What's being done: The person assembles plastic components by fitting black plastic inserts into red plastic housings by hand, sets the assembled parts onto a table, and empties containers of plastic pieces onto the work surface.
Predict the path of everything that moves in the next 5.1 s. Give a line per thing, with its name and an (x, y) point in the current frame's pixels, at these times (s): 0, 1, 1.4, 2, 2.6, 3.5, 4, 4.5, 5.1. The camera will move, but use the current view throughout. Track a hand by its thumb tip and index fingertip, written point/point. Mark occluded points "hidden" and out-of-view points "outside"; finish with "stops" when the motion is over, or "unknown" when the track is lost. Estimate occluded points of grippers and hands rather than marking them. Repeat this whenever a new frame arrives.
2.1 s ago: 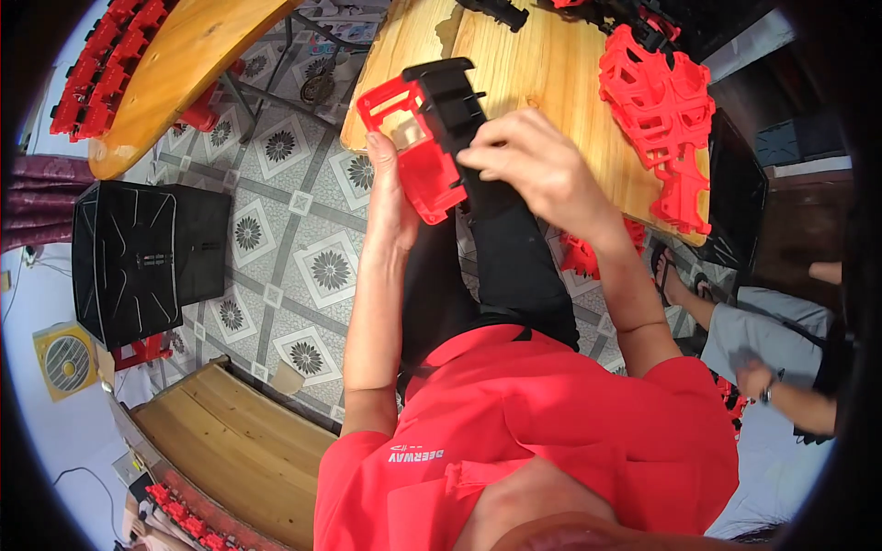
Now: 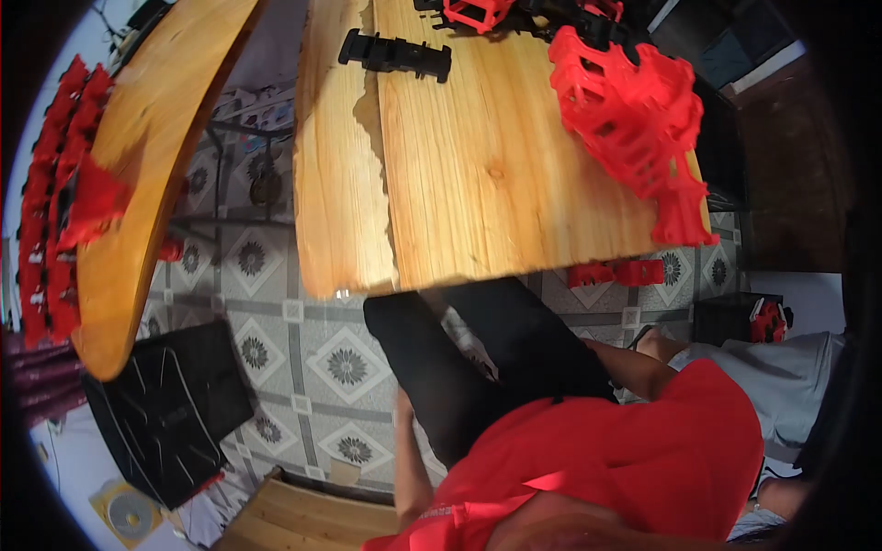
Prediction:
red plastic housing: (627, 124) (623, 138) (573, 178) (350, 224) (335, 259) (349, 281) (201, 305) (130, 239) (112, 286)
black plastic insert: (395, 55) (395, 55) (395, 55) (395, 55) (362, 90) (354, 265) (198, 301) (120, 207) (92, 250)
red plastic housing: hidden hidden (566, 114) (540, 168) stops
red plastic housing: (641, 90) (641, 90) (621, 99) (608, 96) stops
left hand: (415, 377)/(400, 362) (547, 231)/(521, 171) (600, 183)/(522, 116) (302, 264)/(283, 234) (272, 315)/(283, 263) (326, 282)/(281, 260) (154, 349)/(142, 327) (65, 236)/(78, 238) (73, 277)/(74, 272)
right hand: (552, 331)/(556, 329) (673, 129)/(684, 111) (654, 121)/(663, 94) (407, 120)/(395, 93) (386, 96)/(367, 84) (361, 271)/(338, 195) (380, 281)/(347, 163) (443, 252)/(421, 197) (104, 316)/(68, 260)

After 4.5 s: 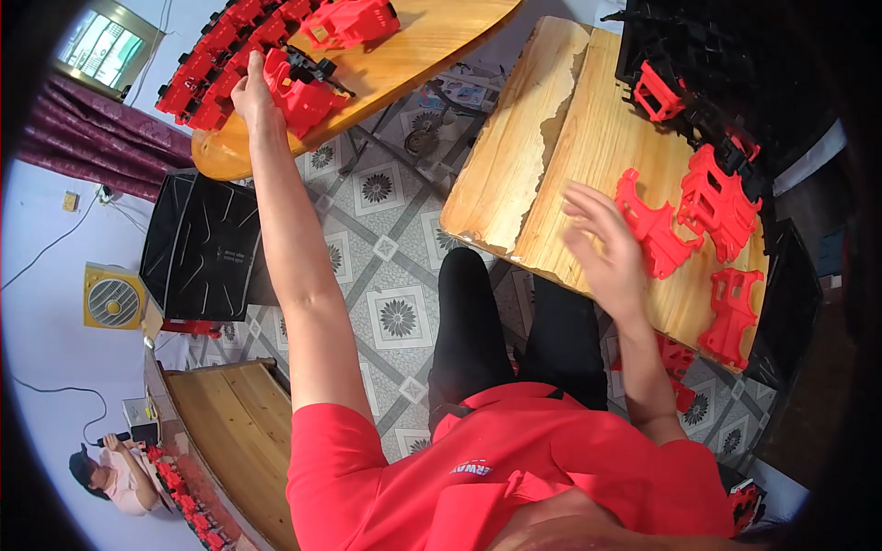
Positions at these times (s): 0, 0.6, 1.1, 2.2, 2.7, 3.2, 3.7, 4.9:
red plastic housing: (351, 22) (351, 22) (351, 22) (351, 22) (365, 14) (330, 26) (351, 22) (351, 22)
black plastic insert: hidden hidden hidden hidden hidden (301, 10) hidden (336, 2)
red plastic housing: (303, 96) (269, 117) (250, 166) (300, 145) (307, 68) (303, 55) (314, 46) (314, 46)
black plastic insert: (309, 69) (282, 77) (277, 116) (315, 131) (296, 52) (288, 44) hidden (296, 31)
red plastic housing: (655, 227) (655, 227) (655, 227) (655, 227) (655, 227) (655, 227) (655, 227) (553, 204)
left hand: (254, 54)/(259, 65) (244, 85)/(244, 84) (215, 147)/(228, 125) (281, 126)/(263, 112) (273, 45)/(272, 49) (263, 42)/(253, 57) (405, 53)/(375, 45) (507, 182)/(526, 166)
right hand: (563, 231)/(568, 190) (274, 121)/(268, 65) (280, 161)/(262, 143) (336, 155)/(337, 108) (378, 10)/outside (354, 10)/(314, 6) unknown

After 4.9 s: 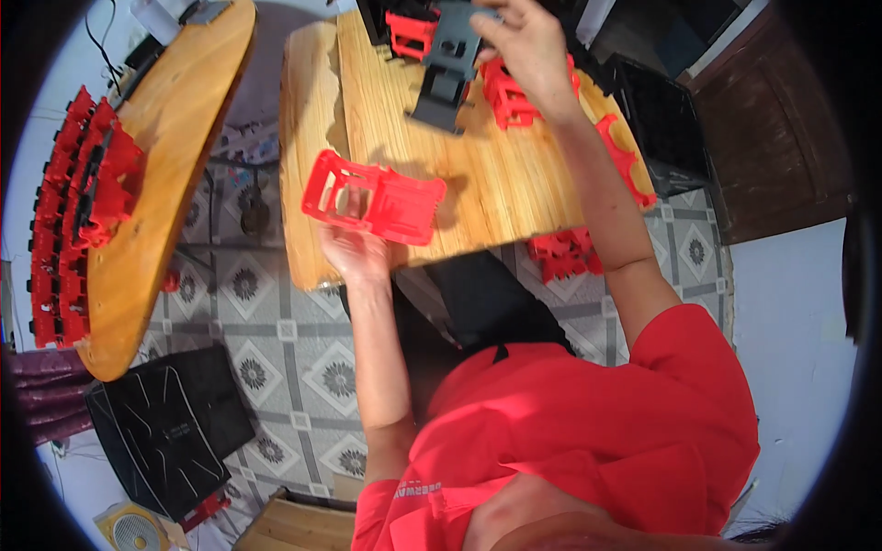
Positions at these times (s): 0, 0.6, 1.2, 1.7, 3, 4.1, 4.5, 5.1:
red plastic housing: (375, 198) (352, 232) (366, 247) (346, 245) (94, 262) (98, 256) stops
black plastic insert: (448, 66) (443, 154) (372, 210) (357, 225) (70, 258) stops
red plastic housing: (624, 158) (624, 158) (624, 158) (624, 158) (624, 158) (499, 183) (445, 202) (412, 235)
black plastic insert: hidden hidden hidden hidden hidden (604, 66) (587, 75) (410, 220)
left hand: (326, 208)/(336, 181) (301, 240)/(303, 214) (322, 240)/(312, 217) (334, 226)/(293, 218) (58, 285)/(66, 323) (484, 175)/(434, 159) (393, 201)/(393, 173) (364, 218)/(373, 184)
right hand: (474, 18)/(472, 6) (461, 144)/(447, 133) (405, 238)/(408, 219) (384, 228)/(379, 179) (487, 198)/(493, 160) (574, 116)/(570, 83) (594, 84)/(596, 75) (453, 249)/(452, 220)

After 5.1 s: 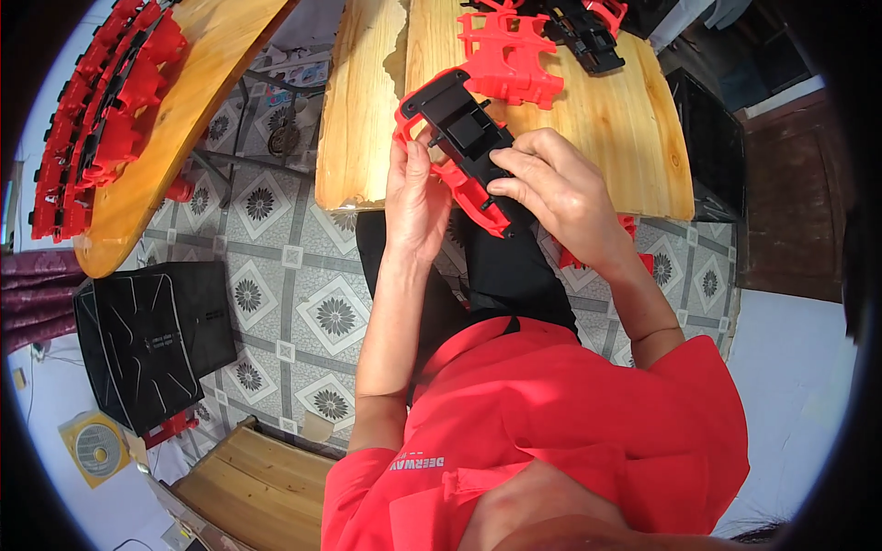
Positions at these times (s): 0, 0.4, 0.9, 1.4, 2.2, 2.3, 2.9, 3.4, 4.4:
red plastic housing: (161, 39) (161, 39) (161, 39) (168, 43) (67, 273) (81, 381) outside outside hidden
black plastic insert: hidden hidden (99, 68) (138, 43) (49, 283) (63, 389) outside outside hidden
red plastic housing: (141, 83) (141, 83) (141, 83) (141, 83) (76, 336) (104, 444) outside outside hidden
black plastic insert: (111, 90) (111, 90) (111, 90) (111, 90) (60, 331) (89, 445) outside outside hidden
red plastic housing: (116, 141) (116, 141) (116, 141) (116, 141) (90, 353) (120, 453) outside outside hidden
black plastic insert: (91, 138) (91, 138) (91, 138) (91, 138) (74, 369) (109, 473) outside outside hidden
red plastic housing: (452, 172) (424, 149) (89, 284) (78, 225) (112, 447) (159, 535) outside outside hidden
black plastic insert: (469, 142) (423, 141) (111, 258) (81, 205) (93, 406) (134, 499) outside outside hidden
left hand: (410, 139)/(423, 112) (419, 142)/(370, 118) (106, 256)/(101, 261) (75, 200)/(77, 203) (97, 397)/(105, 425) (132, 488)/(139, 508) outside outside (366, 223)/(308, 199)
right hand: (498, 191)/(506, 159) (484, 165)/(492, 98) (204, 79)/(228, 26) (136, 47)/(176, 7) (53, 247)/(57, 225) (59, 367)/(59, 351) outside/(211, 544) outside/(214, 543) (538, 97)/(546, 80)

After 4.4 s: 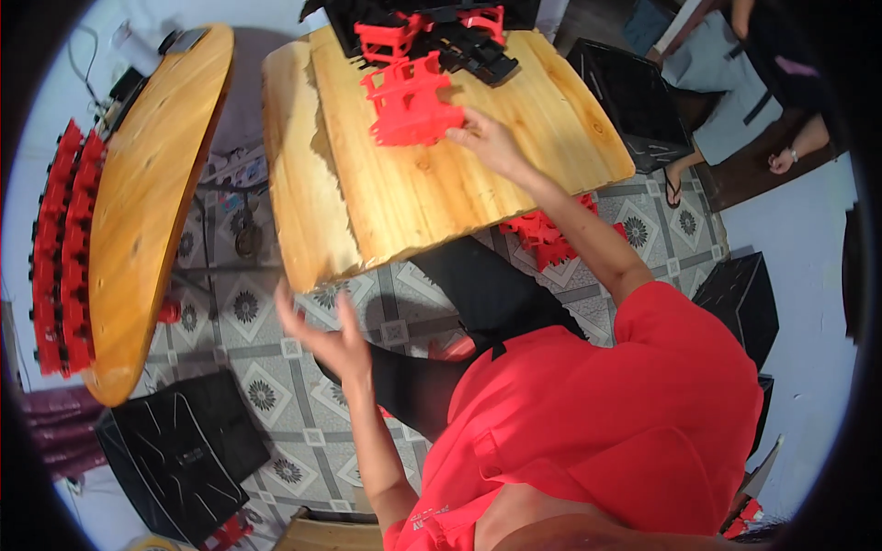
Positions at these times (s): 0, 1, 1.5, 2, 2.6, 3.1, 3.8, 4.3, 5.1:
red plastic housing: (412, 101) (448, 204) (446, 220) (459, 194) (438, 211) (427, 218) (392, 230) (68, 275) (94, 247)
black plastic insert: (485, 55) (498, 63) (531, 119) (540, 131) (450, 180) (433, 184) (396, 221) (45, 270) (74, 245)
red plastic housing: (413, 121) (359, 118) stops
left hand: (339, 297)/(281, 293) (435, 238)/(405, 201) (414, 246)/(400, 205) (444, 211)/(383, 182) (453, 216)/(381, 185) (443, 215)/(372, 185) (401, 220)/(339, 211) (42, 274)/(51, 265) (366, 134)/(314, 140)
right hand: (452, 127)/(453, 108) (504, 78)/(506, 57) (542, 111)/(543, 104) (544, 131)/(548, 126) (470, 202)/(501, 197) (458, 205)/(486, 202) (440, 234)/(423, 188) (460, 173)/(448, 152) (474, 73)/(466, 58)

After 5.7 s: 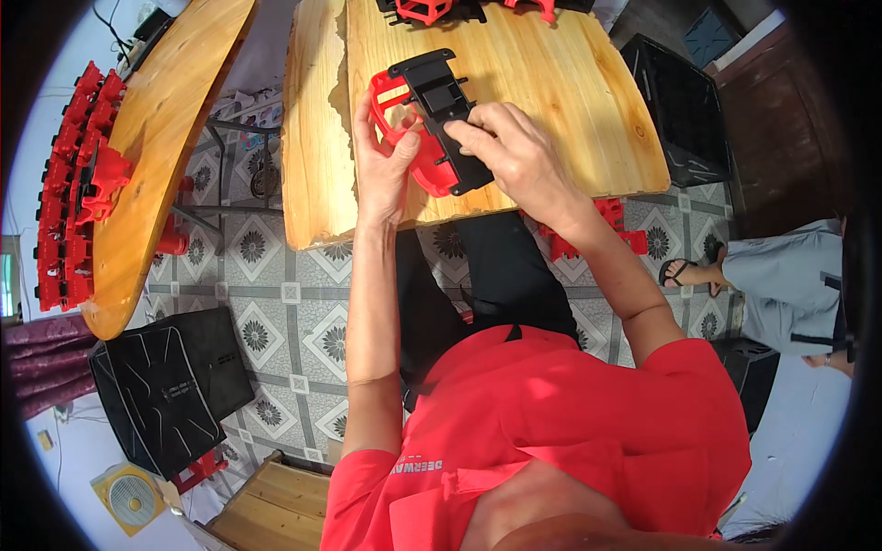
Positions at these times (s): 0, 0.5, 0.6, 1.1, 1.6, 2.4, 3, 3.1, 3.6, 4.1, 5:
red plastic housing: (106, 179) (106, 179) (106, 179) (106, 179) (106, 179) (140, 67) stops
red plastic housing: (411, 135) (404, 141) (401, 144) (383, 147) (104, 246) (121, 98) stops
black plastic insert: (444, 121) (423, 135) (419, 139) (390, 140) (83, 251) (107, 100) (99, 88) (97, 85) (97, 85) hidden hidden
red plastic housing: (423, 8) (423, 8) (423, 8) (423, 8) (423, 8) (423, 8) (423, 8) (423, 8) (449, 6) (456, 14) (420, 54)
black plastic insert: hidden hidden hidden hidden hidden hidden hidden hidden hidden (486, 116) (487, 162)
pile of black plastic inserts: hidden hidden hidden hidden outside outside outside outside outside outside (464, 29)
left hand: (419, 128)/(371, 91) (419, 138)/(361, 96) (418, 138)/(363, 98) (377, 149)/(299, 118) (75, 252)/(79, 250) (134, 95)/(96, 104) (162, 54)/(111, 53) (257, 16)/outside outside (461, 31)/outside (460, 170)/(419, 126)
right hand: (476, 146)/(461, 126) (459, 163)/(435, 144) (454, 165)/(438, 148) (417, 111)/(410, 66) (249, 156)/(238, 101) (144, 71)/(141, 28) outside outside outside outside (516, 122)/(524, 108)

